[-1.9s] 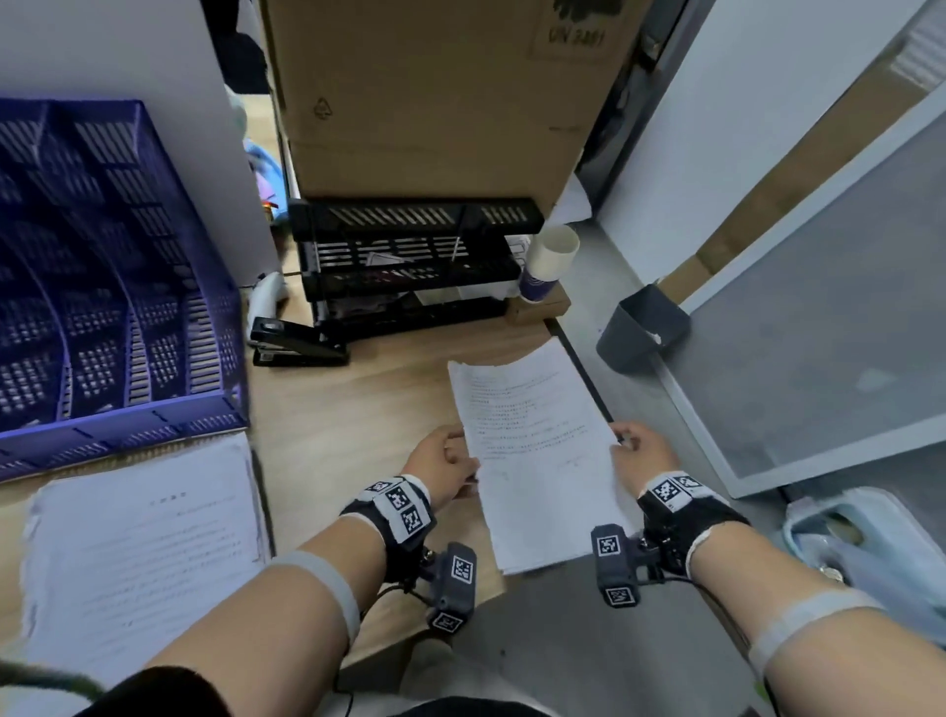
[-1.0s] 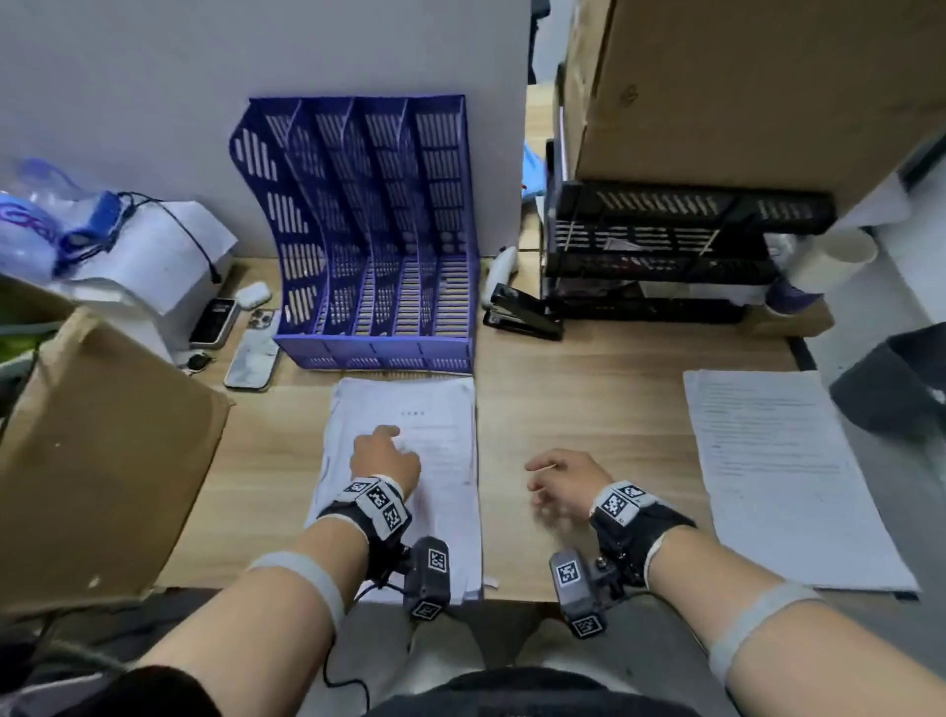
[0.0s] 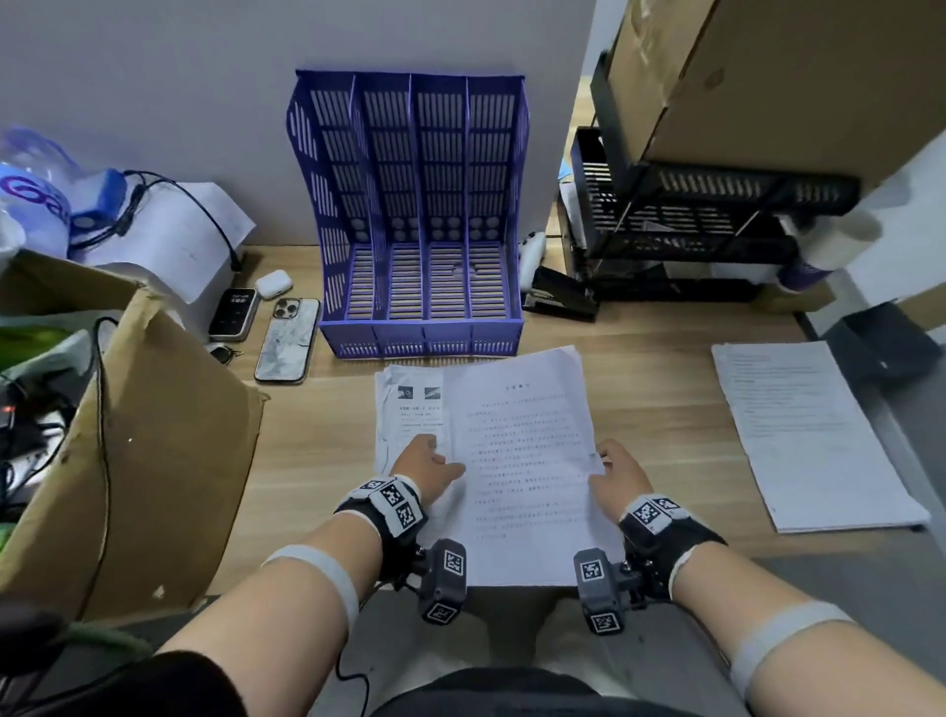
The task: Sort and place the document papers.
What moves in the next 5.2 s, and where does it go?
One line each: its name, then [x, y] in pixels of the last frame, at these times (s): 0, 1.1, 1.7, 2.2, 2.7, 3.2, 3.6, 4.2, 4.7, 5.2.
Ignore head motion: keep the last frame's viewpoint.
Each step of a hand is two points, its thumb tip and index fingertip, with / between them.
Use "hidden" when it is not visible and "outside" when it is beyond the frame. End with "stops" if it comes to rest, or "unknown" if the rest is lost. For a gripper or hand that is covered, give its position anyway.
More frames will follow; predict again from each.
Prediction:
titled text document: [520, 464] [815, 428] [803, 424] stops
document with rows of small pictures: [417, 429] [417, 429] [417, 429] [472, 469] [534, 459] [575, 451] [682, 434] stops
document with a dark vertical stripe: hidden hidden hidden hidden [437, 435] [437, 435] [437, 435] [466, 466] [499, 462] [381, 453]
left hand: [461, 468]/[433, 444] [782, 421]/[759, 404] [462, 431]/[453, 416] [389, 475]/[406, 475] [462, 449]/[446, 437] [521, 441]/[522, 434] [627, 437]/[609, 405] [416, 478]/[393, 474] [415, 480]/[415, 463] [316, 471]/[314, 454]
right hand: [598, 479]/[587, 464] outside/[942, 409] [603, 457]/[596, 452] [533, 467]/[543, 467] [605, 451]/[599, 437] [645, 468]/[631, 449] [768, 442]/[774, 412] [564, 481]/[551, 470] [572, 458]/[562, 469] [459, 450]/[459, 446]

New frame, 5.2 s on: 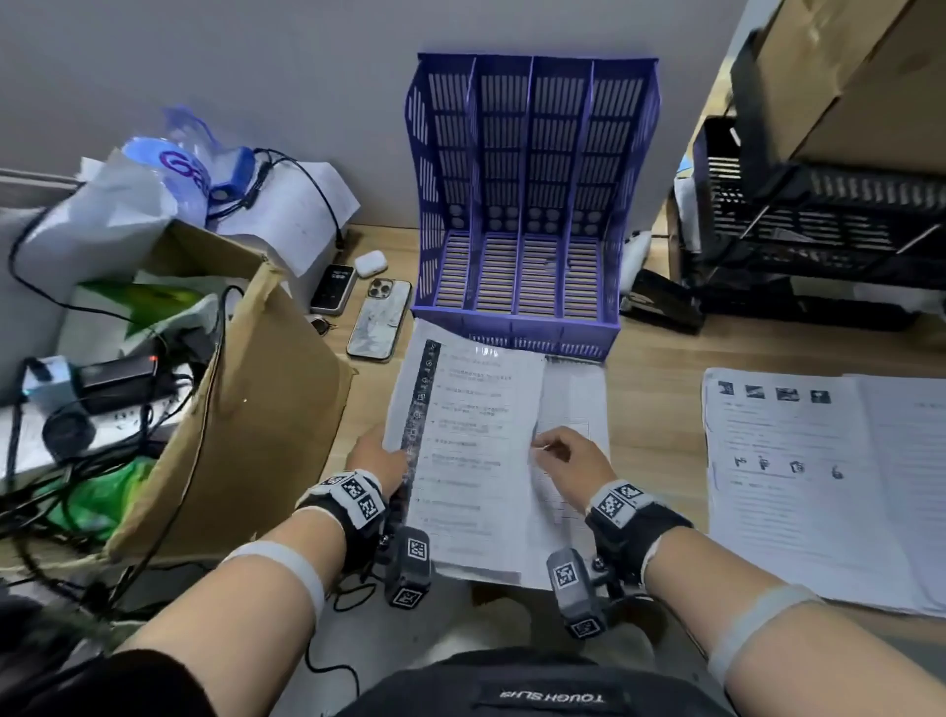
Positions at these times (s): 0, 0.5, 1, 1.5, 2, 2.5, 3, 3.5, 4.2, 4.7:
document with a dark vertical stripe: [466, 446] [396, 451] [393, 444] [365, 430] stops
thick stack of papers: [562, 466] [562, 466] [516, 472] [558, 471] [548, 461] [532, 472] [553, 426] [583, 395] [462, 470] [453, 459]
sheet with a printed table form: [569, 444] [569, 444] [491, 451] [554, 463] [558, 477] [526, 490] [543, 455] [598, 435] [453, 471] [437, 469]
left hand: [398, 450]/[397, 432] [422, 470]/[422, 418] [428, 479]/[430, 431] [433, 476]/[427, 431] [508, 429]/[485, 431] [479, 468]/[482, 448] [504, 411]/[507, 401] [544, 412]/[533, 393] [404, 446]/[389, 426] [418, 449]/[413, 425]
right hand: [539, 453]/[539, 449] [561, 468]/[612, 465] [541, 464]/[570, 466] [619, 474]/[617, 476] [596, 459]/[595, 444] [582, 471]/[582, 455] [611, 428]/[625, 390] [622, 438]/[626, 426] [536, 488]/[534, 475] [535, 487]/[536, 490]

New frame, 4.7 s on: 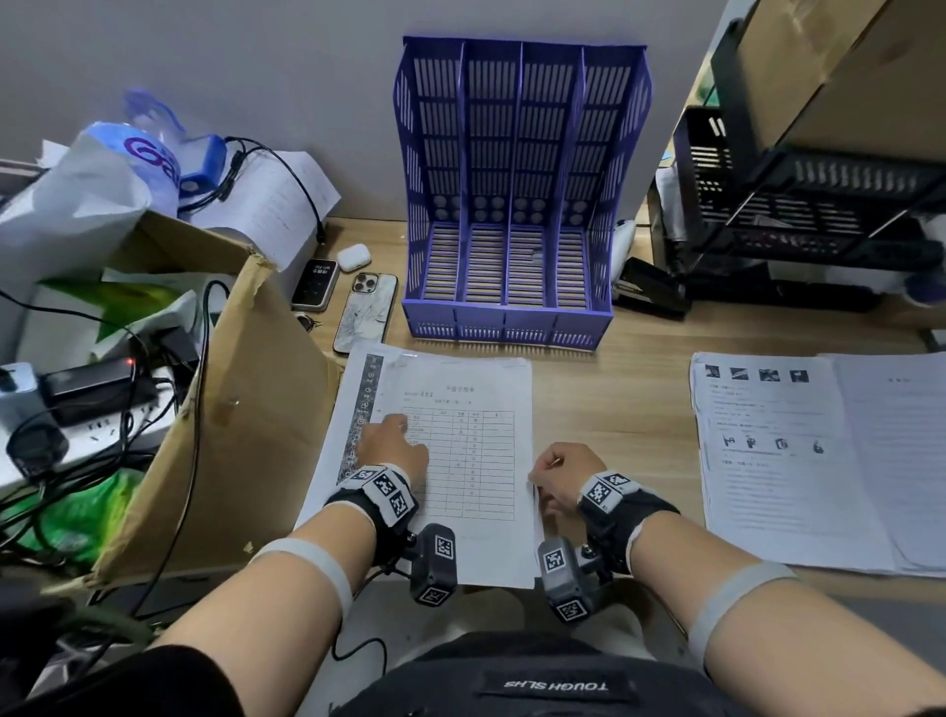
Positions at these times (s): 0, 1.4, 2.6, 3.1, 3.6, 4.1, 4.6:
sheet with a printed table form: [458, 463] [626, 457] [634, 442] stops
sheet with dense gray text blocks: hidden [461, 441] [552, 449] [661, 443] [809, 452] [795, 448] [795, 448]
left hand: [413, 446]/[406, 422] [515, 453]/[514, 432] [489, 431]/[473, 425] [589, 415]/[596, 413] [732, 451]/[725, 428] [556, 420]/[560, 410] [397, 461]/[386, 441]
right hand: [534, 477]/[537, 480] [704, 469]/[705, 438] [631, 441]/[632, 439] [738, 483]/[726, 447] [912, 481]/[899, 457] [693, 449]/[682, 442] [532, 487]/[536, 477]

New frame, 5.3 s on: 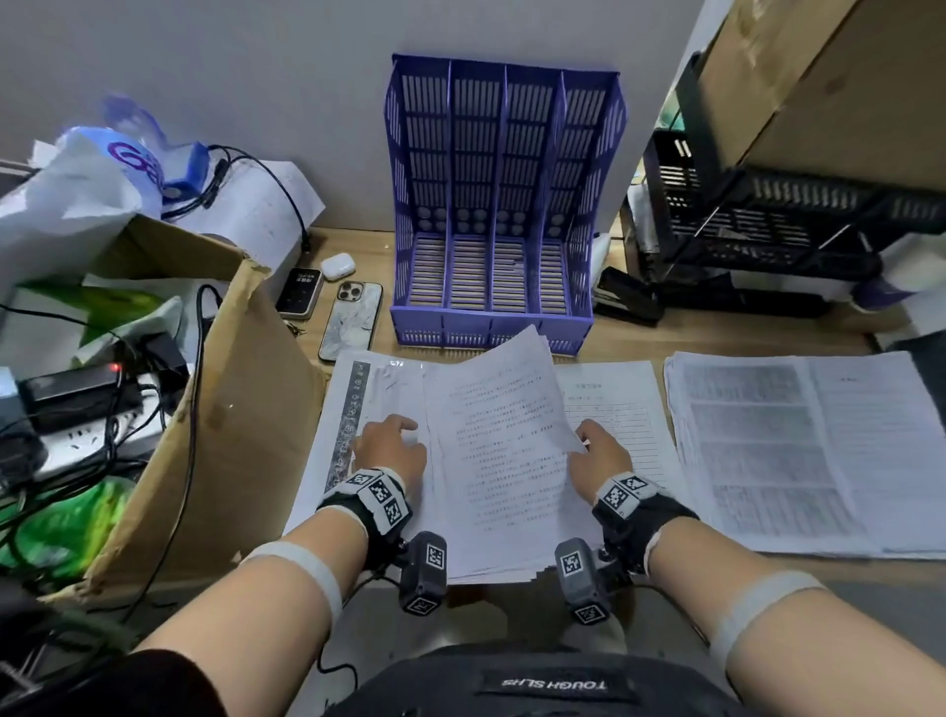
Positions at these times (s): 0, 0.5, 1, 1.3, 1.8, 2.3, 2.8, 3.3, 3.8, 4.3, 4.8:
white sheet with text paragraphs: [495, 458] [589, 437] [741, 455] [854, 461] [834, 459] [851, 447] [851, 447] [851, 447] [851, 447] hidden hidden
document with a title cover page: hidden [435, 444] [435, 444] [435, 444] [435, 444] [435, 444] [453, 465] [496, 453] [659, 435] [874, 453] [878, 447]
left hand: [411, 447]/[416, 432] [573, 419]/[552, 428] [756, 434]/[732, 426] [857, 457]/[860, 440] [879, 454]/[879, 459] [666, 421]/[679, 412] [388, 481]/[393, 483] [436, 464]/[420, 450] [667, 417]/[651, 406] [909, 460]/[887, 432] [787, 427]/[775, 405]
right hand: [586, 456]/[581, 453] [655, 446]/[663, 421] [880, 497]/[865, 483] outside outside [748, 439]/[732, 435] [525, 465]/[532, 467] [576, 446]/[563, 436] [765, 447]/[760, 423] outside [916, 435]/[907, 404]

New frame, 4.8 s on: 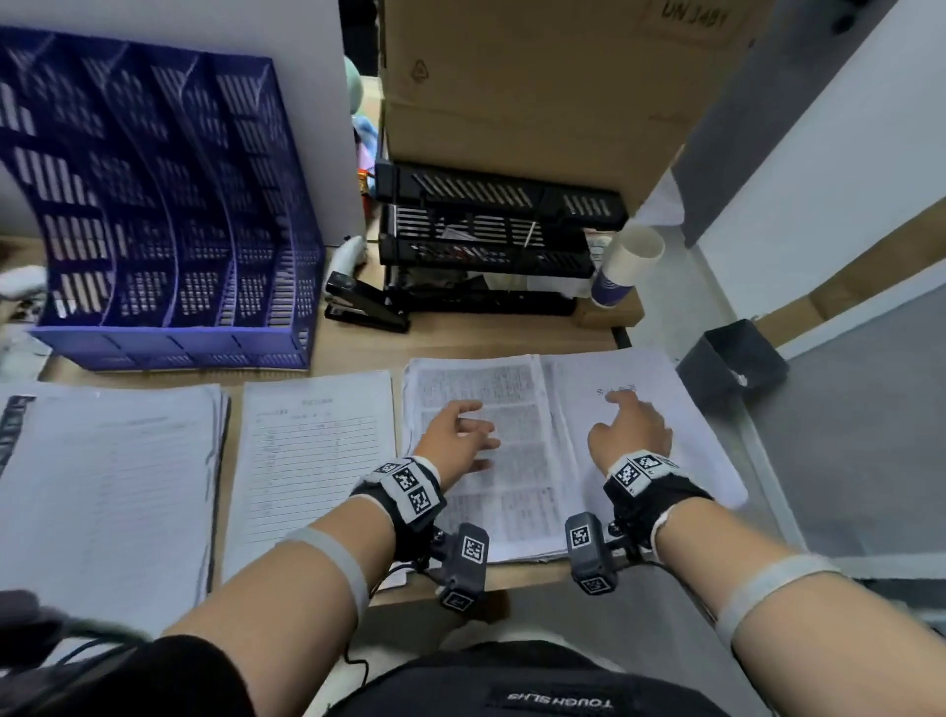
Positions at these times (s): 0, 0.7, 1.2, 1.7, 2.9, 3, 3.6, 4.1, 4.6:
sheet with a long numbered table: [111, 503] [111, 503] [142, 499] [191, 481] [379, 456] [428, 450] [466, 454] [414, 425] [308, 479]
left hand: [482, 432]/[480, 409] [30, 556]/[18, 548] [35, 547]/[56, 522] [81, 497]/[49, 495] [313, 456]/[334, 438] [364, 453]/[375, 436] [407, 486]/[401, 453] [363, 453]/[357, 452] [208, 505]/[218, 499]
right hand: [606, 428]/[608, 397] [188, 531]/[190, 526] [201, 499]/[205, 491] [235, 496]/[240, 482] [435, 481]/[440, 455] [489, 475]/[493, 449] [532, 467]/[526, 455] [472, 435]/[462, 420] [382, 482]/[391, 456]

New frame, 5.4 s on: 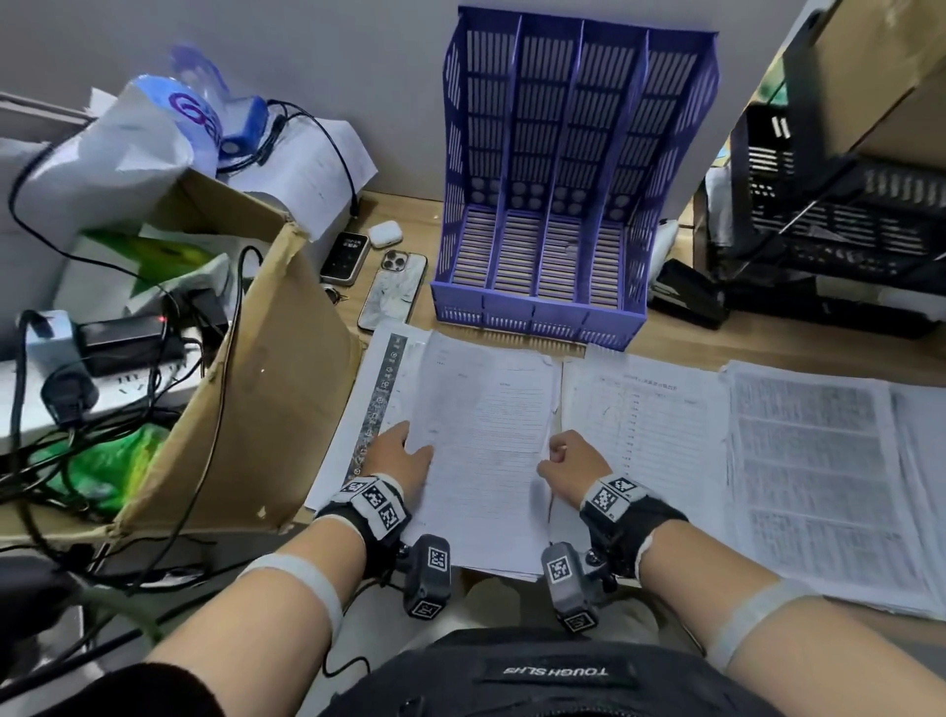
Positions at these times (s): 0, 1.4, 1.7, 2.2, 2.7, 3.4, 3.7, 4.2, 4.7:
white sheet with a faint form: [480, 448] [654, 451] stops
worn stapled text document: hidden [487, 453] [481, 453] [505, 447] [509, 412] [784, 438] outside outside outside
left hand: [425, 441]/[422, 433] [416, 437]/[415, 441] [415, 438]/[419, 424] [438, 426]/[409, 400] [452, 390]/[455, 377] [723, 395]/[714, 364] [891, 465]/[885, 444] [897, 467]/[882, 445] [457, 454]/[422, 428]
right hand: [544, 465]/[549, 455] [558, 467]/[556, 451] [555, 474]/[554, 475] [565, 456]/[557, 456] [549, 425]/[574, 406] [812, 510]/[817, 467] outside outside [618, 463]/[604, 457]

